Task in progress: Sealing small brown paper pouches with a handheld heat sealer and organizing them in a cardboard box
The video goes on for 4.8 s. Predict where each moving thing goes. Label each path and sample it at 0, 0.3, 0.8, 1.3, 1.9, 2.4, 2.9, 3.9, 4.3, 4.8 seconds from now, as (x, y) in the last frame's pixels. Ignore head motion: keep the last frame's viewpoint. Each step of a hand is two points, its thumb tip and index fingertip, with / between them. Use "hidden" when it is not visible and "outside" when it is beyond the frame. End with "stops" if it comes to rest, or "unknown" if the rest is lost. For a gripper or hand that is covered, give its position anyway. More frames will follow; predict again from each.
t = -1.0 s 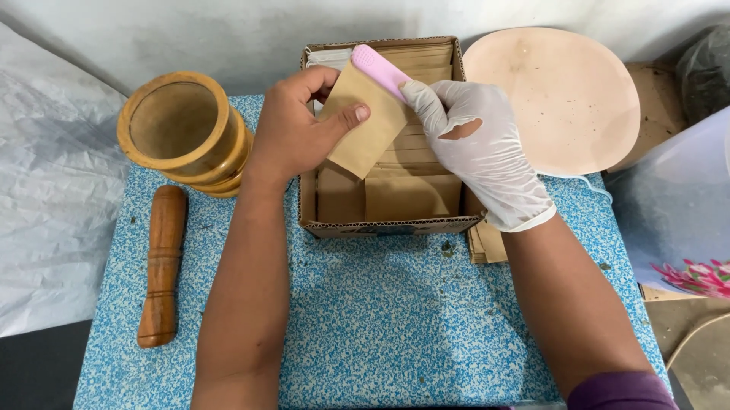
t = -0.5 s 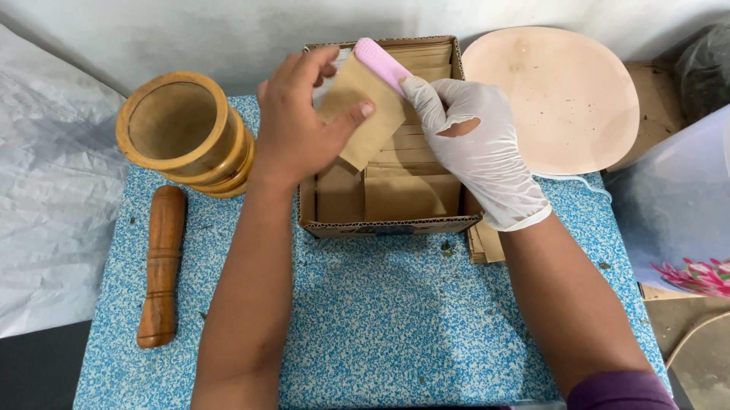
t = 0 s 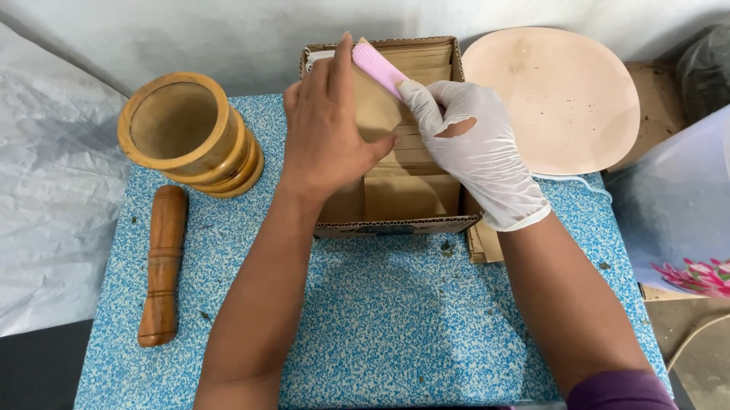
small brown paper pouch: (367, 107) (368, 94) (368, 101) (355, 129) (353, 126) (358, 131) (355, 134) (353, 144) (357, 119) (370, 101)
pink handheld heat sealer: (382, 71) (391, 61) (383, 66) (368, 84) (369, 84) (370, 101) (367, 99) (369, 102) (378, 75) (386, 67)
left hand: (398, 138)/(347, 39) (394, 136)/(341, 34) (397, 138)/(345, 37) (355, 79)/(356, 91) (367, 94)/(355, 65) (377, 118)/(360, 86) (404, 141)/(360, 86) (369, 130)/(355, 78) (367, 114)/(334, 51) (407, 154)/(353, 48)
right hand: (404, 81)/(441, 126) (415, 73)/(451, 120) (405, 76)/(444, 124) (390, 95)/(408, 131) (395, 89)/(426, 133) (399, 100)/(434, 149) (394, 98)/(430, 146) (400, 100)/(445, 142) (407, 79)/(446, 126) (414, 73)/(447, 125)

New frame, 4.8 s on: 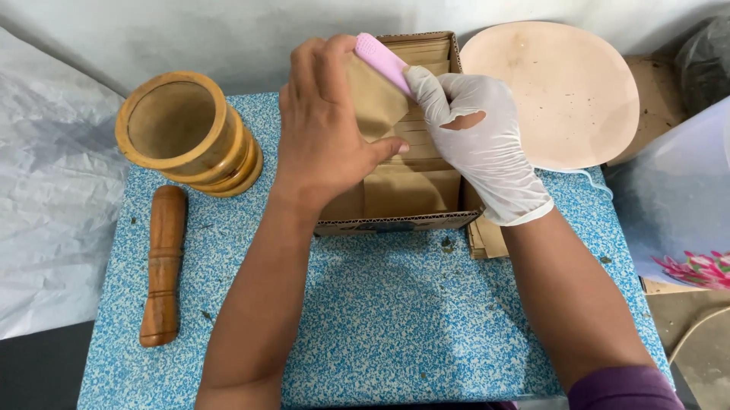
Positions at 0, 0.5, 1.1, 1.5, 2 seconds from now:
left hand: (407, 151)/(352, 44) (398, 144)/(348, 44) (401, 130)/(366, 45) stops
right hand: (414, 69)/(447, 121) (412, 71)/(424, 125) (412, 71)/(430, 124) stops

